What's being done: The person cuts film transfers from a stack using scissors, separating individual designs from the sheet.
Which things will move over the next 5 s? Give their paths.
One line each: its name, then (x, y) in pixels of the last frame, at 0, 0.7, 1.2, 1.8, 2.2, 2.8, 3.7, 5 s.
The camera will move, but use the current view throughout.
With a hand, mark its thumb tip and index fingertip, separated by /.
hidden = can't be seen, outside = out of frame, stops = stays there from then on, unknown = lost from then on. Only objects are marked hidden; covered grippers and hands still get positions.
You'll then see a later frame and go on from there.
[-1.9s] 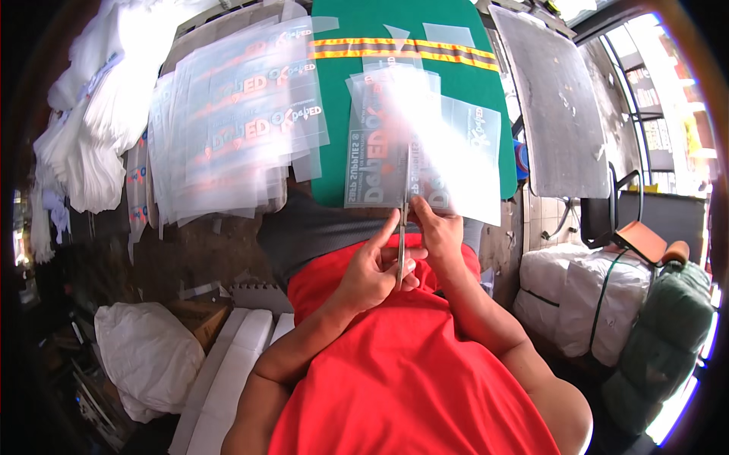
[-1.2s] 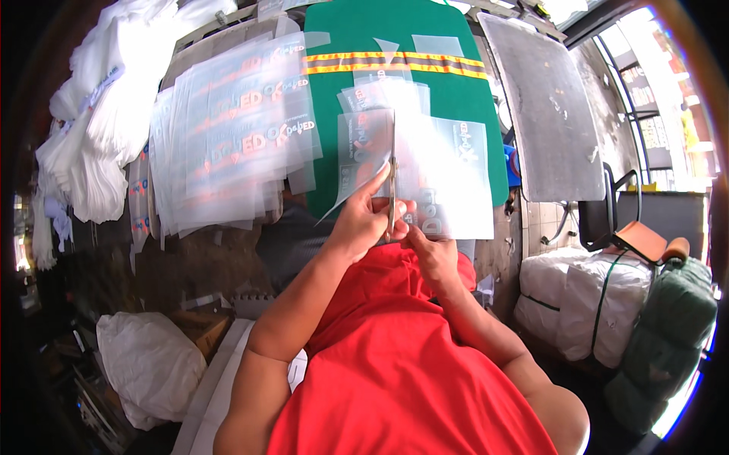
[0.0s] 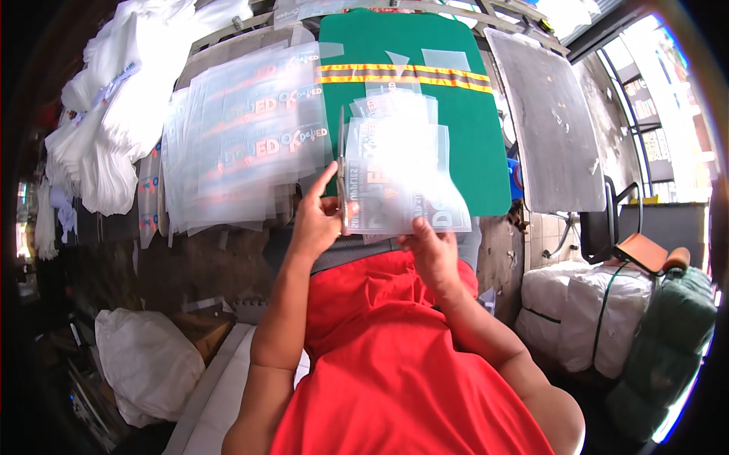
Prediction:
metal scissors: (342, 173) (391, 246) (397, 226) (400, 235) (403, 221) (406, 204) (443, 184) (289, 232)
printed transfer film sheet: (408, 180) (404, 139) (405, 140) (407, 143) (408, 149) (409, 155) (458, 165) (398, 137)
left hand: (357, 204)/(337, 164) (394, 285)/(383, 236) (404, 256)/(389, 209) (406, 261)/(393, 216) (410, 248)/(399, 207) (416, 224)/(404, 193) (444, 224)/(435, 170) (319, 256)/(281, 228)
right hand: (414, 217)/(412, 205) (422, 169)/(423, 160) (422, 171)/(422, 162) (411, 179)/(410, 177) (415, 188)/(411, 187) (417, 201)/(413, 199) (433, 208)/(433, 201) (347, 218)/(357, 145)

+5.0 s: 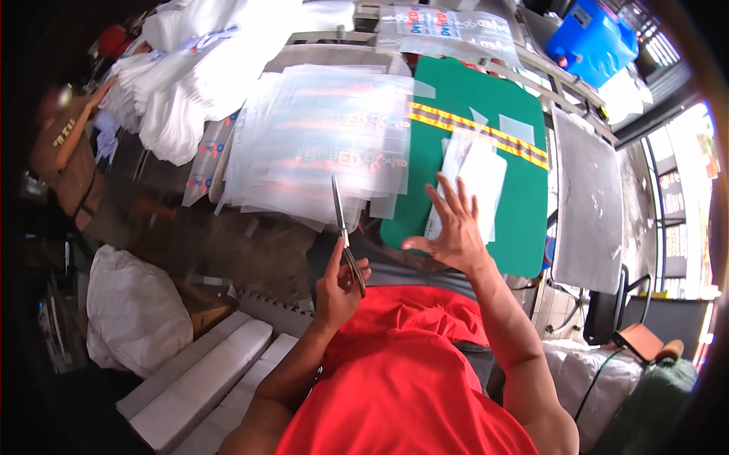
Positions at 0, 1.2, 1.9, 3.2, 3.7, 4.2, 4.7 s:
metal scissors: (345, 241) (353, 245) (371, 289) (434, 277) (435, 290) (440, 285) (447, 258)
printed transfer film sheet: (347, 136) (435, 176) (480, 223) (478, 211) (477, 214) (477, 220) (478, 227)
left hand: (366, 271)/(339, 236) (373, 282)/(351, 246) (360, 328)/(363, 281) (431, 313)/(427, 264) (435, 320)/(430, 275) (440, 315)/(433, 273) (450, 284)/(443, 249)
right hand: (405, 245)/(432, 184) (482, 199)/(489, 190) (480, 271)/(466, 280) (460, 238)/(467, 224) (456, 243)/(461, 233) (458, 251)/(464, 242) (457, 261)/(461, 252)

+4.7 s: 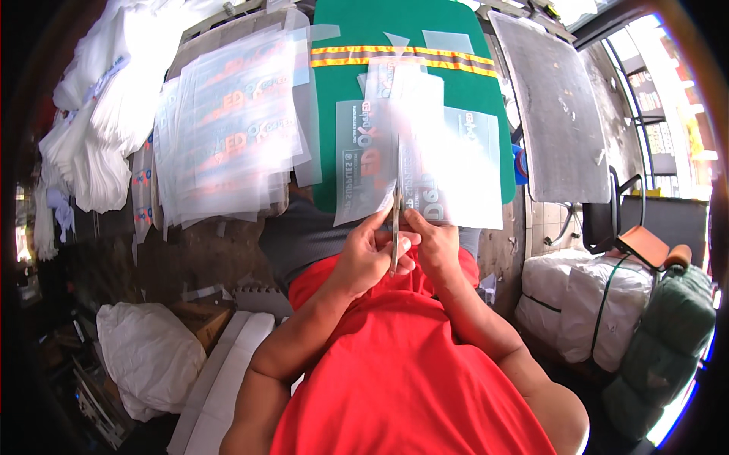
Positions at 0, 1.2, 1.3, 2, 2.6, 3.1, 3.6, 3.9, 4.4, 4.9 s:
metal scissors: (396, 208) (334, 169) (326, 166) (387, 240) (393, 236) (394, 238) (399, 247) (402, 232) (404, 194) (443, 174)
printed transfer film sheet: (419, 165) (410, 172) (408, 170) (392, 137) (395, 137) (401, 143) (407, 154) (410, 159) (416, 163) (482, 181)
left hand: (405, 237)/(390, 198) (347, 200)/(328, 158) (337, 199)/(318, 156) (390, 283)/(378, 233) (399, 275)/(383, 225) (400, 277)/(385, 227) (406, 283)/(391, 233) (409, 265)/(392, 218) (414, 223)/(399, 184) (447, 211)/(433, 163)
right hand: (410, 208)/(414, 195) (413, 215)/(411, 200) (418, 212)/(416, 197) (420, 180)/(431, 158) (424, 183)/(439, 159) (417, 183)/(426, 163) (412, 196)/(418, 184) (411, 204)/(417, 191) (413, 217)/(416, 207) (452, 222)/(455, 213)

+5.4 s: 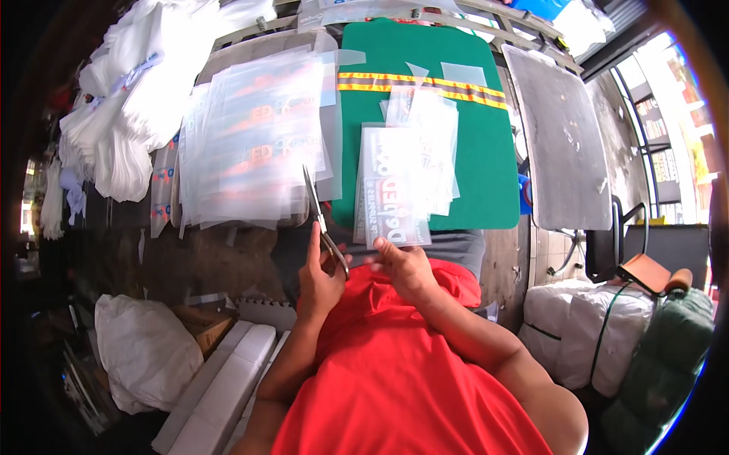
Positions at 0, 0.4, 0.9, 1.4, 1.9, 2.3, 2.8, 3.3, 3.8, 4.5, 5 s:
metal scissors: (322, 225) (349, 206) (320, 222) (327, 231) (280, 239) (266, 250) (266, 249) (243, 263) (232, 267) (258, 258) (269, 249)
printed transfer film sheet: (394, 185) (390, 188) (411, 149) (406, 136) stops
printed transfer film sheet: (271, 134) (271, 134) (271, 134) (271, 134) (271, 134) (271, 134) (271, 134) (256, 142) (257, 151) (249, 141) (250, 138)
left hand: (347, 256)/(317, 220) (366, 239)/(342, 202) (343, 253)/(317, 220) (343, 264)/(317, 229) (311, 269)/(276, 243) (299, 272)/(265, 251) (297, 268)/(264, 252) (273, 277)/(241, 264) (261, 277)/(230, 269) (290, 277)/(256, 261) (303, 273)/(269, 253)
right hand: (384, 237)/(382, 237) (380, 254)/(373, 212) (401, 197)/(414, 161) (430, 197)/(417, 160) (282, 178)/(272, 149) (284, 182)/(274, 158) (268, 198)/(254, 147) (261, 139)/(243, 129) (329, 110)/(299, 112) (288, 157)/(275, 117) (285, 157)/(274, 135)

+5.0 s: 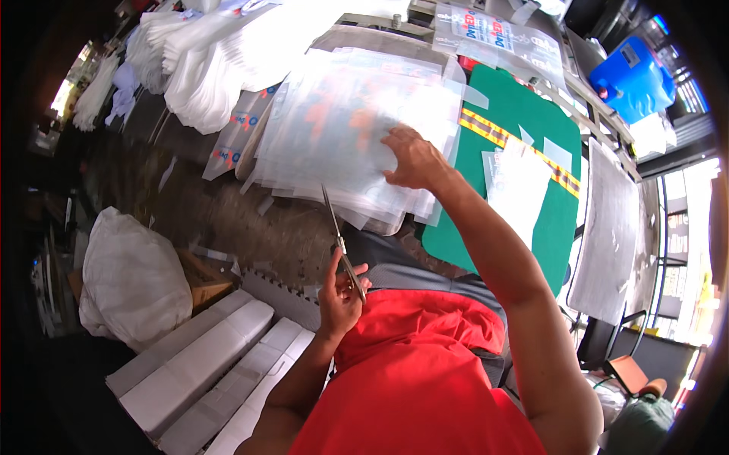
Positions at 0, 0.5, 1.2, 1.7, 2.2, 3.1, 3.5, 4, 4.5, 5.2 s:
metal scissors: (341, 243) (352, 246) (423, 274) (432, 323) (466, 306) (475, 301) (489, 283) (522, 223) (501, 240) (443, 311)
printed transfer film sheet: (359, 127) (370, 122) (522, 242) (523, 249) (521, 249) (523, 250) (525, 254) (541, 272) (548, 276) (526, 233)
left hand: (366, 279)/(339, 247) (375, 285)/(351, 250) (415, 314)/(419, 273) (409, 356)/(426, 315) (455, 339)/(462, 295) (469, 330)/(471, 289) (486, 310)/(485, 272) (523, 248)/(522, 215) (490, 271)/(497, 228) (426, 345)/(438, 302)
right hand: (389, 162)/(386, 136) (438, 152)/(427, 136) (515, 311)/(524, 300) (502, 278)/(493, 278) (497, 275)/(498, 269) (491, 275)/(492, 271) (491, 283)/(489, 278) (490, 295)/(488, 292) (505, 297)/(509, 285) (504, 268)/(501, 263)

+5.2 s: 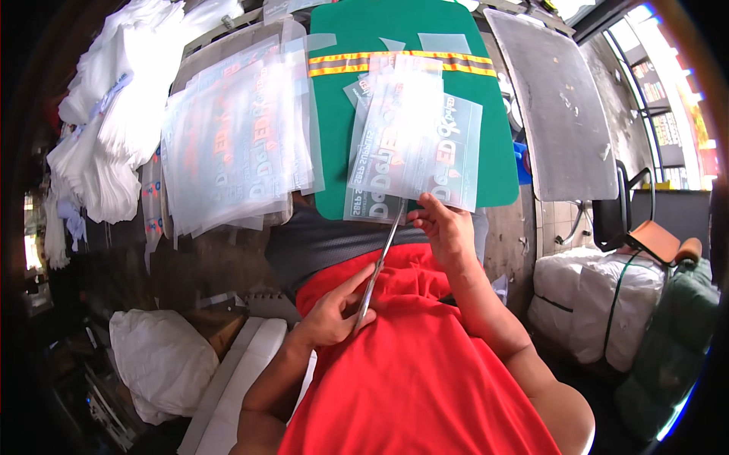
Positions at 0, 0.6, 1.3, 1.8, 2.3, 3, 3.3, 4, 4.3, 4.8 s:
metal scissors: (377, 270) (403, 244) (409, 235) (423, 178) (407, 230) (316, 237) (292, 245) (279, 254) (323, 235) (347, 262)
printed transfer film sheet: (421, 148) (422, 152) (419, 163) (455, 170) (493, 167) (376, 128) (376, 128) hidden hidden hidden
printed transfer film sheet: (237, 136) (237, 136) (237, 136) (237, 136) (237, 136) (237, 136) (237, 136) (271, 125) (418, 124) (441, 147)
narrow printed film strip: (370, 173) (370, 173) (370, 173) (370, 173) (370, 173) (349, 189) (355, 165) (379, 165) (379, 165) hidden
left hand: (373, 312)/(370, 262) (404, 282)/(395, 233) (412, 269)/(403, 223) (433, 196)/(419, 160) (407, 261)/(401, 211) (328, 278)/(308, 236) (310, 282)/(286, 244) (302, 287)/(275, 254) (337, 274)/(318, 232) (348, 304)/(340, 256)
right hand: (427, 195)/(426, 189) (430, 197)/(431, 183) (420, 211)/(420, 206) (430, 219)/(432, 208) (458, 205)/(458, 196) (383, 229)/(372, 190) (365, 196)/(355, 157) (363, 95)/(345, 89) (511, 179)/(505, 164) (503, 198)/(489, 187)

